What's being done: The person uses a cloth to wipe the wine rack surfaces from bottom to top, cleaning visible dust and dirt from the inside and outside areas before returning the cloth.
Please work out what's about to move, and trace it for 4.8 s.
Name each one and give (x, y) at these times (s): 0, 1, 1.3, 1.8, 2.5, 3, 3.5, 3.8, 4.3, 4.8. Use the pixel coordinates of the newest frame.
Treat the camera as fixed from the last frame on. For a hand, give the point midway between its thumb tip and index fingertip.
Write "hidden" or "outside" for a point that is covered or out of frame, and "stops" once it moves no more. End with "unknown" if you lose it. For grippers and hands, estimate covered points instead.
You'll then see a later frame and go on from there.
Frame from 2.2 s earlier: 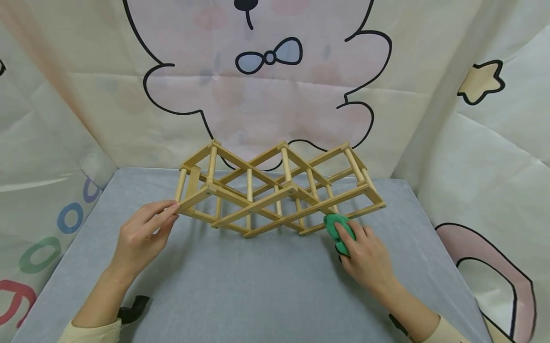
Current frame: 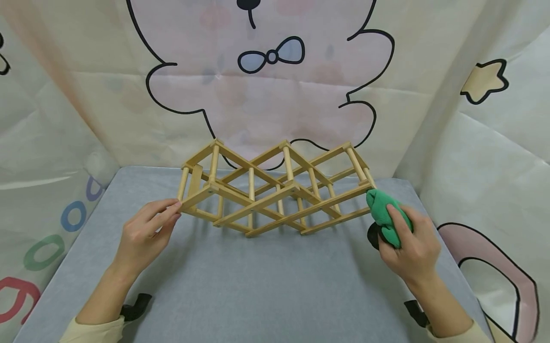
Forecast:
green cleaning cloth: (386, 215) (342, 221) (330, 224) (322, 219) (308, 214) (292, 214) (268, 222) (258, 223) (231, 216) (233, 211)
right hand: (394, 217) (348, 226) (335, 230) (327, 224) (315, 219) (297, 219) (273, 227) (262, 227) (237, 221) (237, 216)

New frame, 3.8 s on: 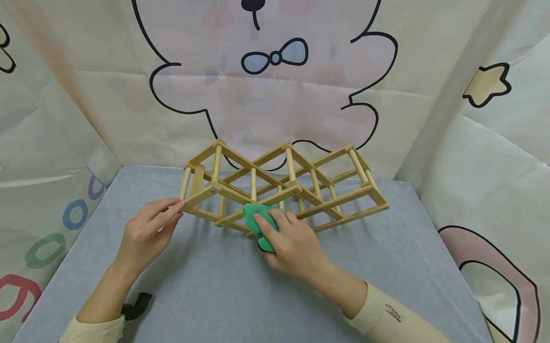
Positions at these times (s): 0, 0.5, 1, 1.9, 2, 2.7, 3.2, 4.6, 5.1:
green cleaning cloth: (260, 223) (233, 216) (235, 212) (283, 215) (298, 209) (394, 167) (393, 158) (377, 171) (374, 162)
right hand: (264, 227) (239, 221) (239, 216) (289, 218) (302, 213) (401, 166) (400, 161) (384, 180) (381, 167)

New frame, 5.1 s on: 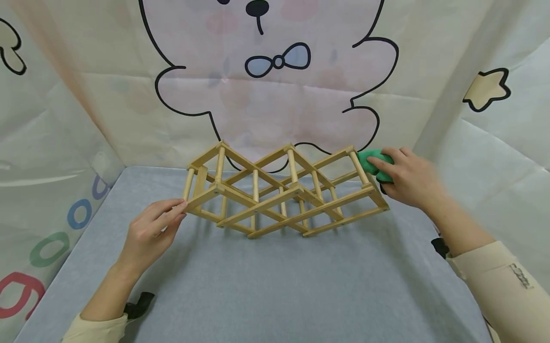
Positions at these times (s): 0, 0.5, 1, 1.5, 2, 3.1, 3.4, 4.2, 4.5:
green cleaning cloth: (375, 164) (361, 134) (310, 149) (308, 160) (311, 170) (310, 151) (283, 138) (240, 157) (240, 165)
right hand: (382, 169) (367, 140) (317, 155) (314, 169) (317, 176) (314, 156) (289, 144) (244, 163) (247, 170)

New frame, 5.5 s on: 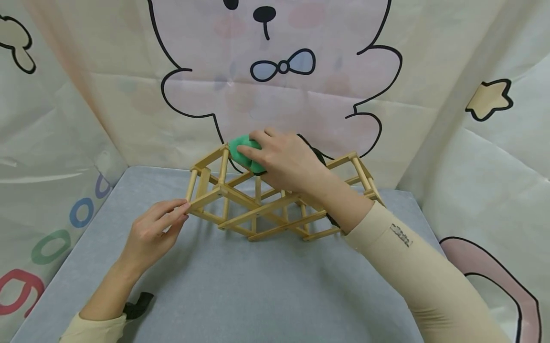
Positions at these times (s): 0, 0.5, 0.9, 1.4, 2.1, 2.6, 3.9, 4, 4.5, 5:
green cleaning cloth: (247, 153) (312, 130) (362, 133) (402, 158) (414, 193) (419, 200) (419, 212) (417, 215) (404, 228) (392, 245)
left hand: (190, 214) (196, 192) (241, 185) (292, 188) (308, 187) (306, 185) (274, 179) (273, 179) (270, 179) (266, 182)
right hand: (252, 161) (317, 136) (365, 139) (409, 163) (420, 198) (423, 203) (424, 216) (420, 219) (411, 234) (398, 250)

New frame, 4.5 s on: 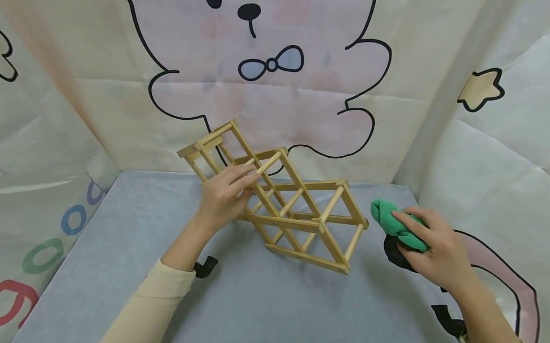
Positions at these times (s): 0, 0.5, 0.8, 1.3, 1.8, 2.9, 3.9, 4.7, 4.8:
green cleaning cloth: (396, 224) (384, 242) (375, 253) (369, 257) (379, 239) (361, 203) (352, 249) (379, 243) (383, 238)
left hand: (260, 179) (255, 182) (254, 184) stops
right hand: (403, 229) (390, 246) (379, 259) (372, 263) (383, 243) (367, 206) (364, 258) (384, 249) (387, 244)

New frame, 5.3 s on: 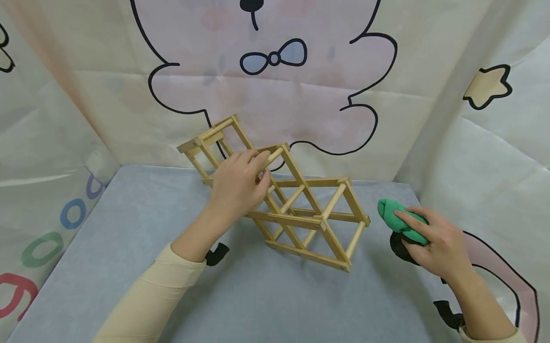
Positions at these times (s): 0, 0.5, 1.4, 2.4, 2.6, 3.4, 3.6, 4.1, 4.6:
wooden folding wine rack: (273, 194) (274, 195) (277, 199) (280, 209) (281, 209) (284, 213) stops
left hand: (272, 163) (271, 163) (272, 166) (280, 158) (284, 158) (299, 167) (299, 170) (301, 177) (303, 176)

